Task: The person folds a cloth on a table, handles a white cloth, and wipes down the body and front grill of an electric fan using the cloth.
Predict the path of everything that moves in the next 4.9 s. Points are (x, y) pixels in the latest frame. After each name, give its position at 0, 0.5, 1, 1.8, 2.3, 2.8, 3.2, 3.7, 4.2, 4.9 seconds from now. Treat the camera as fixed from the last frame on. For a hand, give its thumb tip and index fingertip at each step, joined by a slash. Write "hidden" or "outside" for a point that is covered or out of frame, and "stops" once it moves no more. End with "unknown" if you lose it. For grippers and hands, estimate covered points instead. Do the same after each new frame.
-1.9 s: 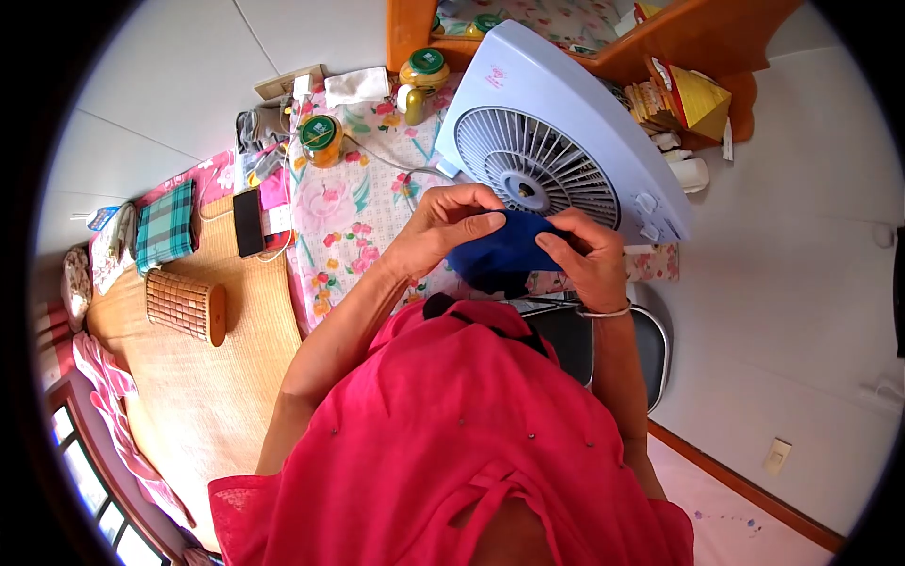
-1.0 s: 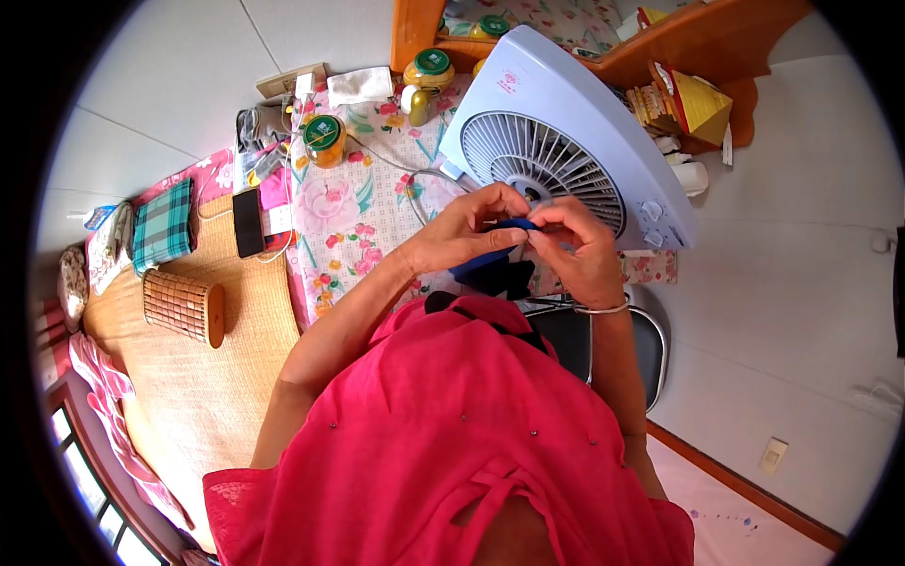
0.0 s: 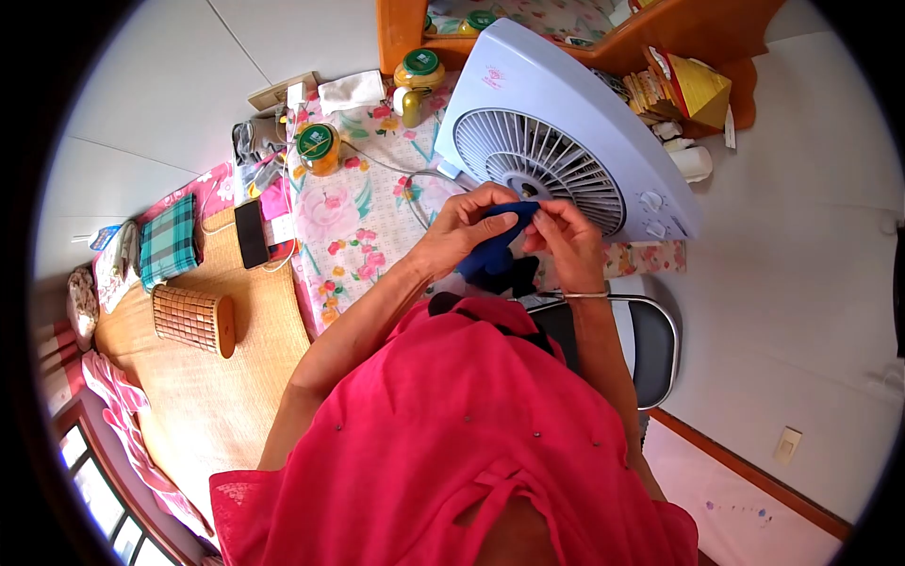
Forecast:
dark blue cloth: (495, 248) (504, 221) (518, 208) (520, 222) (496, 250) (492, 247) (489, 240) (487, 241) (474, 246) (469, 239)
left hand: (513, 216)/(522, 212) (524, 180)/(529, 165) (555, 161)/(548, 144) (555, 159)/(541, 146) (496, 200)/(484, 191) (513, 193)/(505, 190) (516, 194)/(501, 193) (515, 194)/(496, 192) (523, 206)/(495, 195) (553, 205)/(495, 181)
right hand: (538, 214)/(532, 210) (686, 178)/(693, 165) (663, 138)/(655, 144) (611, 184)/(648, 116) (612, 187)/(646, 116) (608, 187)/(643, 116) (607, 185)/(639, 116) (607, 184)/(641, 115) (662, 178)/(706, 133) (612, 191)/(658, 130)

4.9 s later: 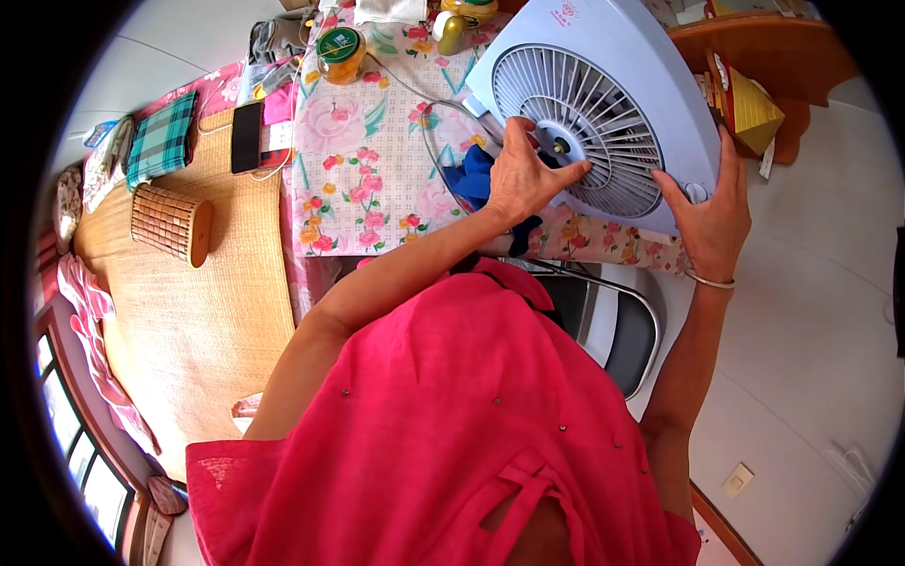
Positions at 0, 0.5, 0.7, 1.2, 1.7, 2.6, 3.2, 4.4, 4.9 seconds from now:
left hand: (586, 170)/(529, 127) (584, 172)/(530, 127) (585, 172)/(531, 127) (584, 173)/(531, 126) (570, 168)/(520, 128) (563, 177)/(570, 163) (553, 170)/(554, 154) (571, 173)/(569, 164) (570, 172)/(570, 162)

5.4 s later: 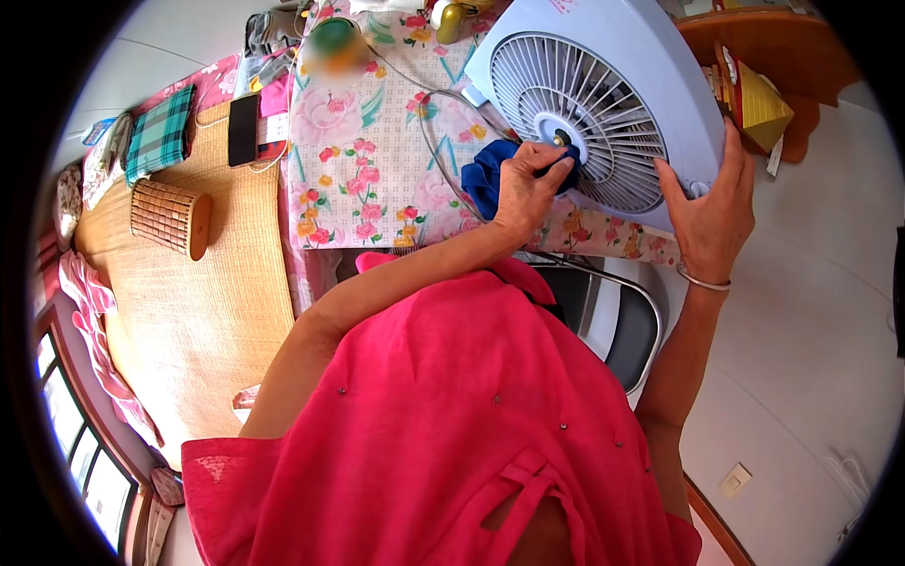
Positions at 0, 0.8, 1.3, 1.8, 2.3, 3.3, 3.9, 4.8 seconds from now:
dark blue cloth: (495, 173) (494, 176) (493, 172) (489, 175) (488, 179) (492, 185) (502, 194) (502, 190)
left hand: (569, 165)/(569, 154) (551, 160)/(553, 147) (565, 170)/(568, 158) (556, 143)/(554, 130) (558, 151)/(543, 143) (548, 145)/(540, 142) (543, 134)/(539, 123) (551, 110)/(542, 101)

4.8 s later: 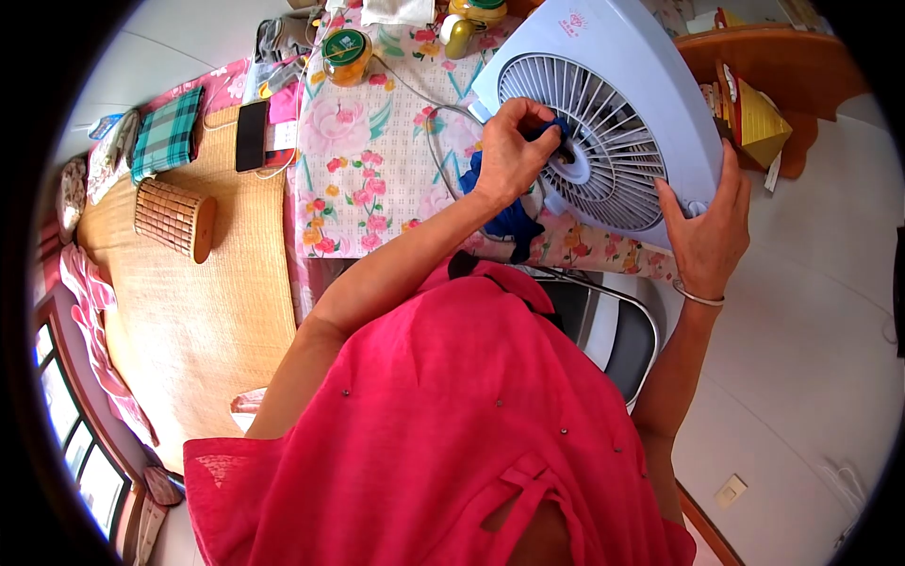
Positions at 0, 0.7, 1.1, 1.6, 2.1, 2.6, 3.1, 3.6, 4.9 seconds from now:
left hand: (556, 130)/(547, 121) (556, 128)/(544, 121) (558, 127)/(546, 122) (553, 135)/(541, 128) (554, 122)/(542, 114) (558, 106)/(547, 102) (558, 88)/(545, 83) (557, 78)/(543, 74) (569, 85)/(555, 81)

